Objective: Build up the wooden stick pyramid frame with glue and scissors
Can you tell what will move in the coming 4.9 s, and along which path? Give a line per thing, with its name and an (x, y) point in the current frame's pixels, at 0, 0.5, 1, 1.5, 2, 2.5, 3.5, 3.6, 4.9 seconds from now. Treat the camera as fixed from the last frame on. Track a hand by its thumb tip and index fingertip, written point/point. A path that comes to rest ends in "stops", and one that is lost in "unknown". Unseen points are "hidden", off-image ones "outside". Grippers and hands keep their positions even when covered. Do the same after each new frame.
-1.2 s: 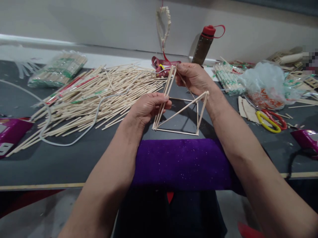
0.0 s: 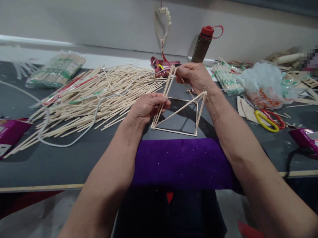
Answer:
single wooden stick: (165, 99) (165, 99) (165, 98) (166, 98) (164, 99) (165, 99) (164, 100) (163, 109) (162, 112)
left hand: (170, 99)/(167, 100) (170, 99)/(167, 100) (169, 99)/(167, 101) (170, 100)/(167, 101) (170, 100)/(167, 101) (169, 99)/(167, 101) (169, 98)/(167, 99) (169, 99)/(166, 100) (148, 132)/(146, 136)
right hand: (174, 66)/(176, 74) (172, 66)/(175, 73) (173, 66)/(174, 75) (174, 67)/(175, 74) (174, 67)/(175, 75) (177, 62)/(176, 73) (178, 66)/(176, 73) (175, 71)/(175, 75) (208, 101)/(212, 99)

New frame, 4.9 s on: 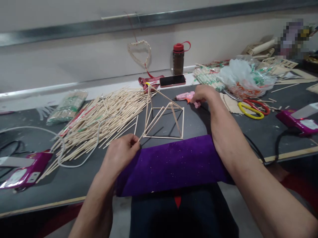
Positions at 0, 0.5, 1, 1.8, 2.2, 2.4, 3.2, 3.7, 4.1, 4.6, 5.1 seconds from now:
single wooden stick: (150, 124) (116, 99) (147, 104) (150, 111) (147, 109) stops
pink hot glue gun: (189, 97) (188, 78) (178, 55) (174, 68) (171, 70) stops
left hand: (140, 143)/(139, 146) (142, 107)/(147, 116) (142, 115)/(147, 125) (148, 120)/(149, 123) (146, 119)/(148, 122) (146, 118)/(147, 121) stops
right hand: (194, 104)/(196, 101) (190, 89)/(192, 86) (183, 68)/(182, 68) (176, 73)/(181, 80) (172, 78)/(179, 83) (170, 79)/(178, 84) (169, 77)/(179, 84) (168, 78)/(179, 84) (170, 79)/(179, 84) (170, 80)/(179, 86) (173, 79)/(179, 85)

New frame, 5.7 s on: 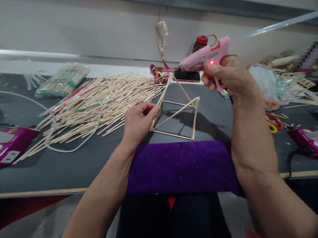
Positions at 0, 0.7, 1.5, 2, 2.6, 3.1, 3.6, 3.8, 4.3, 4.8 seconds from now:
pink hot glue gun: (209, 57) (209, 58) (206, 74) (199, 83) (189, 95) stops

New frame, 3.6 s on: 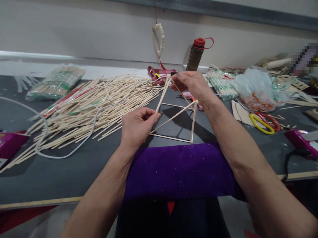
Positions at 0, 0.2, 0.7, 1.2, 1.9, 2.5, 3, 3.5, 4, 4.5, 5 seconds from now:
left hand: (158, 115)/(158, 116) (157, 115)/(157, 117) (159, 116)/(157, 117) (158, 116)/(156, 118) (159, 116)/(156, 119) (158, 116)/(155, 120) (155, 125)/(153, 123) (154, 126)/(152, 124) (155, 126)/(154, 126) stops
right hand: (173, 68)/(170, 81) (171, 70)/(171, 83) (168, 73)/(170, 84) (168, 75)/(169, 84) (166, 75)/(169, 86) (167, 77)/(170, 87) (170, 77)/(173, 86) (171, 78)/(174, 88) (170, 77)/(174, 88) (171, 76)/(175, 88) (174, 73)/(175, 87)

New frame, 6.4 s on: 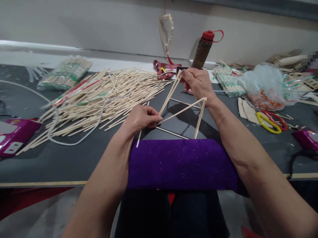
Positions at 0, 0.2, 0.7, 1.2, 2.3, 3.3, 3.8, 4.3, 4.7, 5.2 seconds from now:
wooden stick pyramid frame: (181, 111) (181, 111) (185, 112) (188, 111) (185, 111) (186, 112) (185, 112) (183, 107) (182, 104) (185, 104)
left hand: (163, 119)/(159, 121) (163, 119)/(159, 121) (163, 122)/(164, 121) (163, 124)/(164, 123) (163, 124)/(162, 123) (163, 124)/(162, 123) (163, 124)/(162, 123) (164, 121)/(162, 120) (165, 121)/(161, 121) (168, 125)/(166, 124)
right hand: (182, 68)/(180, 82) (182, 68)/(180, 82) (183, 67)/(182, 82) (185, 68)/(182, 83) (186, 67)/(184, 82) (187, 70)/(185, 84) (188, 72)/(183, 84) (187, 69)/(187, 83) (194, 62)/(193, 71) (264, 2)/(237, 20)

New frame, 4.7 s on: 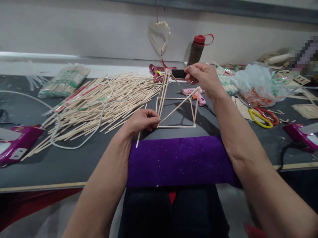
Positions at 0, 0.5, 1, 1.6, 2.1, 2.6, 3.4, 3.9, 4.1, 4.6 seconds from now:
left hand: (161, 122)/(159, 122) (165, 126)/(163, 125) (166, 126)/(165, 127) (166, 126)/(166, 127) (167, 127)/(166, 129) (170, 127)/(169, 129) (169, 128)/(168, 130) stops
right hand: (186, 66)/(186, 74) (237, 16)/(215, 31) (175, 129)/(172, 130) (170, 131)/(174, 129) (173, 130)/(173, 131) (173, 131)/(171, 130) stops

